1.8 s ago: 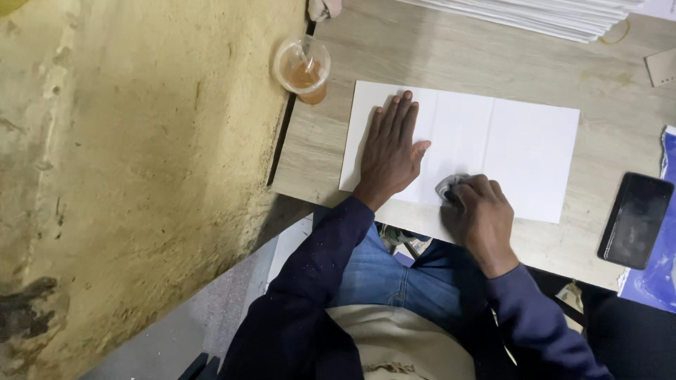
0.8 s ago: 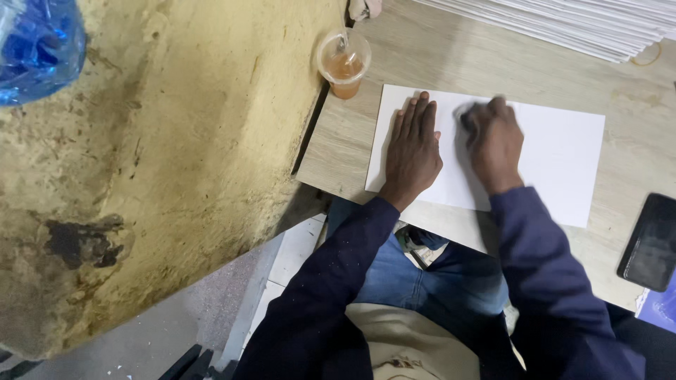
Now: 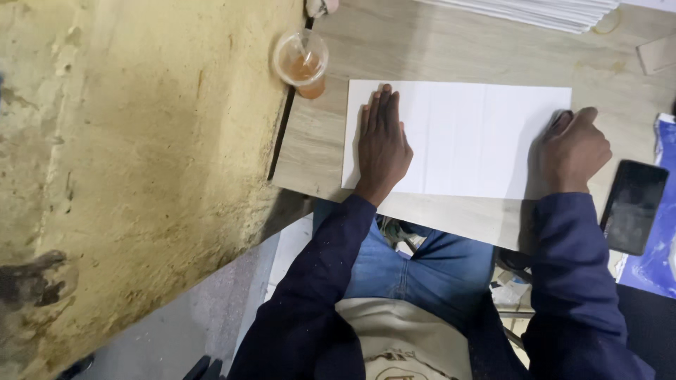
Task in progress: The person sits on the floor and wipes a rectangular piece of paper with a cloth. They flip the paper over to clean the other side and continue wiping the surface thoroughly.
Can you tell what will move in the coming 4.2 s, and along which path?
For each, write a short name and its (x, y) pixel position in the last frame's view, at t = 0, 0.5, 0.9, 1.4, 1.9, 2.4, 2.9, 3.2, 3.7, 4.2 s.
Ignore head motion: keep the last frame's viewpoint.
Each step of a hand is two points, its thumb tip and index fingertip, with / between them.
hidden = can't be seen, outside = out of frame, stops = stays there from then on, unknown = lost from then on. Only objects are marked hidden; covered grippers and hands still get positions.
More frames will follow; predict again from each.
crumpled grey cloth: (560, 120) (463, 168) (503, 128) (567, 133) (503, 161) (523, 141) (367, 162) (514, 112) (461, 151) (401, 107)
left hand: (400, 121)/(396, 91) (400, 121)/(397, 91) (396, 126)/(402, 92) (407, 120)/(400, 92) (411, 123)/(409, 100) (406, 122)/(407, 104) (363, 111)/(378, 93) (363, 116)/(381, 102) (417, 141)/(420, 137) (489, 185)/(493, 160)
right hand: (558, 112)/(568, 120) (476, 159)/(484, 166) (509, 120)/(517, 126) (565, 127)/(575, 135) (503, 160)/(508, 169) (521, 139)/(527, 147) (371, 165)/(379, 162) (516, 109)/(523, 112) (458, 153)/(459, 149) (409, 121)/(406, 113)

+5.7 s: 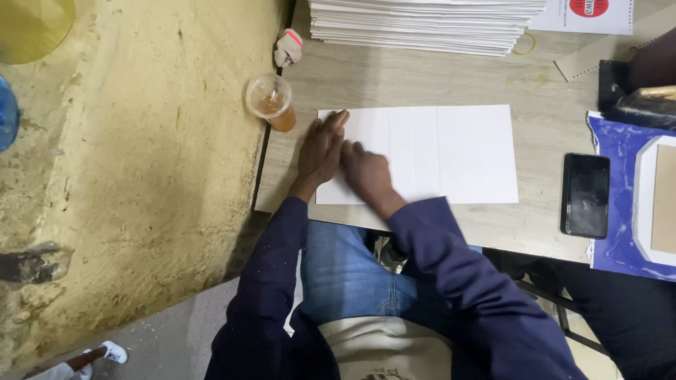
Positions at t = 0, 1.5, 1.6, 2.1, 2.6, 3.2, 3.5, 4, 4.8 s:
crumpled grey cloth: (348, 154) (358, 193) (344, 204) (454, 151) (430, 154) (344, 157) (393, 103) (491, 171) (503, 179)
left hand: (340, 127)/(345, 106) (353, 131)/(347, 120) (353, 132)/(347, 120) (355, 134)/(349, 121) (356, 137)/(341, 113) (338, 123)/(341, 113) (354, 130)/(339, 111) stops
right hand: (350, 153)/(355, 143) (364, 194)/(372, 186) (349, 198)/(355, 190) (455, 151)/(467, 151) (433, 154)/(445, 152) (345, 161)/(350, 154) (400, 104)/(409, 92) (495, 173)/(507, 172) (500, 184)/(516, 183)

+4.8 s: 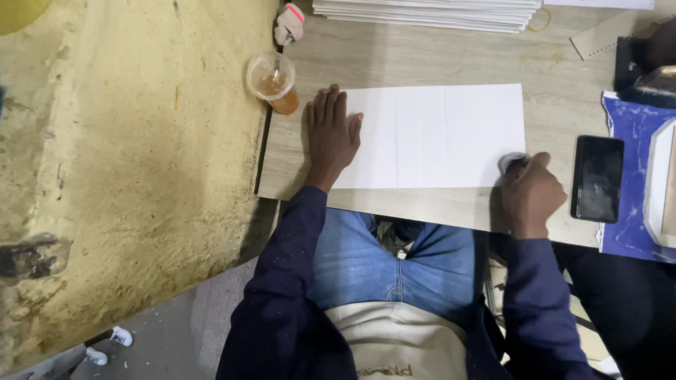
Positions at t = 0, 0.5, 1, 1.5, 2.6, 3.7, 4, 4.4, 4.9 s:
white rectangular paper sheet: (423, 137) (424, 139) (425, 136) (425, 139) (425, 140) (425, 142) (429, 141) (434, 141) (440, 137)
crumpled grey cloth: (512, 166) (392, 179) (403, 162) (402, 106) (386, 109) (327, 183) (426, 147) (444, 145) (397, 166)
left hand: (362, 118)/(345, 97) (359, 119)/(345, 98) (353, 114)/(345, 97) (355, 115)/(340, 93) (341, 109)/(336, 91) (314, 114)/(309, 104) (345, 127)/(340, 99) (354, 125)/(350, 99) (359, 124)/(354, 101)
right hand: (510, 171)/(526, 170) (397, 181)/(408, 177) (411, 175)/(417, 163) (411, 99)/(408, 104) (391, 109)/(399, 106) (330, 182)/(332, 178) (426, 147)/(437, 150) (446, 149)/(456, 149) (397, 168)/(408, 164)

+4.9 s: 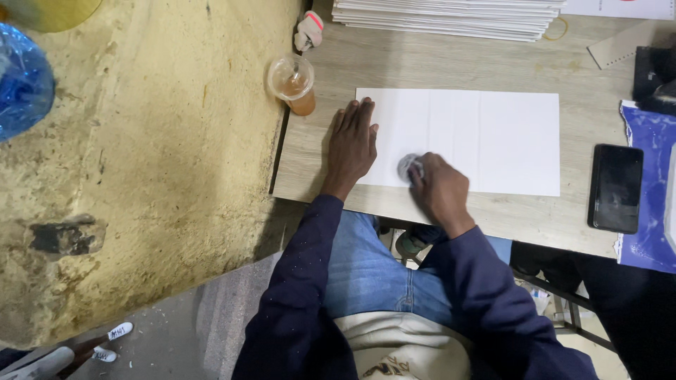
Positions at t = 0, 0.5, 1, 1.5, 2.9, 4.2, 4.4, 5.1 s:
crumpled grey cloth: (412, 168) (523, 144) (431, 163) (431, 162) (477, 97) (551, 123) (552, 175) (485, 98)
left hand: (375, 126)/(371, 103) (379, 127)/(374, 104) (380, 126)/(373, 105) (380, 128)/(372, 105) (378, 126)/(370, 101) (394, 138)/(375, 105) (393, 138)/(375, 105) (378, 130)/(377, 109)
right hand: (412, 170)/(423, 167) (526, 147)/(537, 150) (434, 163)/(444, 165) (433, 162)/(444, 165) (481, 96)/(495, 97) (557, 126)/(575, 124) (558, 184)/(574, 178) (496, 106)/(503, 95)

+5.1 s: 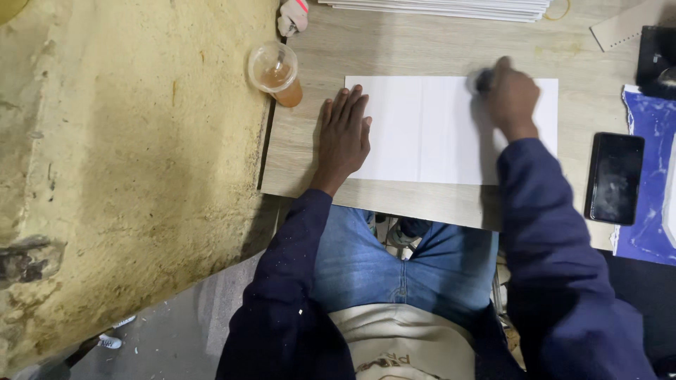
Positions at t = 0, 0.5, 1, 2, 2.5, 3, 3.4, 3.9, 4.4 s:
white rectangular paper sheet: (450, 129) (446, 132) (446, 129) (445, 133) (446, 133) (446, 129) (442, 110) (439, 116) (447, 134)
crumpled grey cloth: (481, 81) (356, 175) (496, 136) (494, 125) (428, 136) (460, 171) (463, 104) (426, 135) (475, 131)
left hand: (368, 118)/(366, 96) (330, 111)/(330, 102) (346, 115)/(351, 103) (351, 120)/(352, 105) (354, 119)/(353, 104) (355, 121)/(354, 114) (354, 119)/(357, 112) (366, 124)/(347, 94) (372, 132)/(359, 99)
right hand: (492, 90)/(499, 78) (364, 180)/(372, 174) (493, 145)/(505, 140) (503, 133)/(515, 126) (434, 144)/(441, 137) (457, 177)/(465, 172) (480, 106)/(474, 96) (433, 138)/(435, 135) (487, 136)/(486, 130)

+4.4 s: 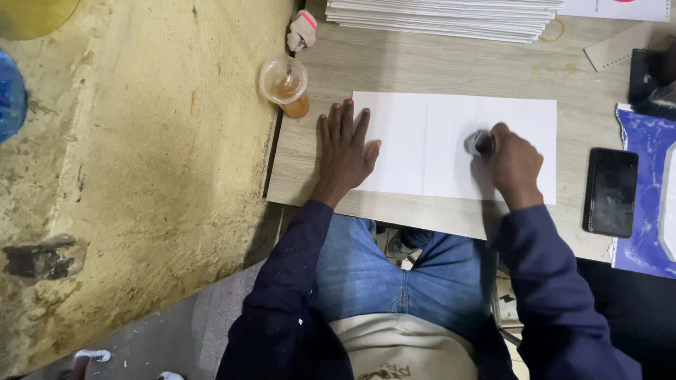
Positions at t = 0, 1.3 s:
crumpled grey cloth: (480, 144) (387, 162)
left hand: (380, 143)/(368, 111) (375, 160)/(384, 148)
right hand: (491, 148)/(490, 143) (393, 182)/(394, 154)

